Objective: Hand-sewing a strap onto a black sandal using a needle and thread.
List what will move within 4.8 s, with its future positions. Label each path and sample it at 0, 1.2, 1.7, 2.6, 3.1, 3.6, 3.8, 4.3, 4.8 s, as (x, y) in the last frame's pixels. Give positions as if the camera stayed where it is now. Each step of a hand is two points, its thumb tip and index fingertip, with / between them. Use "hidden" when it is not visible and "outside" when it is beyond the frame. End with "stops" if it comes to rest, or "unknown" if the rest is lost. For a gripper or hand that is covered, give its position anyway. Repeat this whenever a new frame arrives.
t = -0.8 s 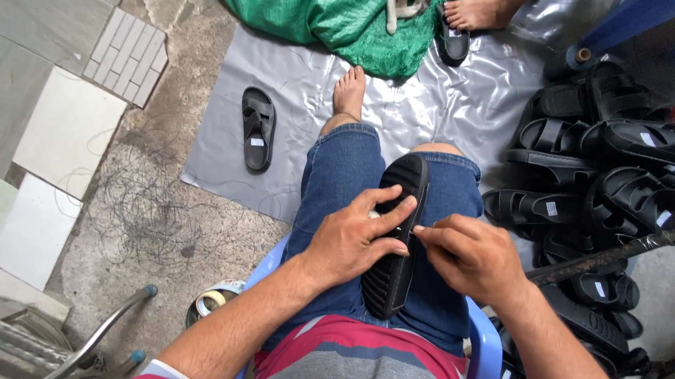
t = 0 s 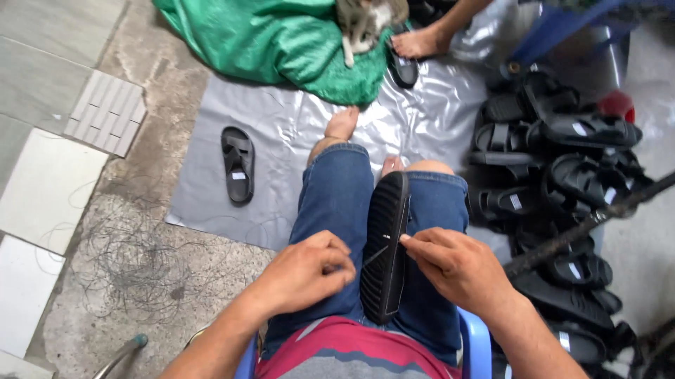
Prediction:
sewing needle awl: (394, 241) hidden (394, 243) (403, 242) (419, 239) (421, 238) (425, 239) (389, 232) (389, 229)
thin sewing thread: hidden (417, 257) (390, 243) (393, 247) (392, 232) (383, 234) (380, 235) hidden hidden
left hand: (350, 271)/(353, 273) (398, 255)/(400, 228) (380, 246)/(383, 244) (358, 249)/(364, 228) (351, 308)/(379, 289) (369, 247)/(376, 230) (347, 242)/(360, 231) (371, 247)/(375, 201) (377, 248)/(380, 199)
right hand: (414, 252)/(402, 239) (450, 260)/(423, 226) (401, 247)/(402, 249) (407, 244)/(406, 236) (395, 232)/(394, 225) (395, 228)/(393, 222) (402, 237)/(396, 222) (416, 242)/(393, 231) (419, 240)/(391, 230)

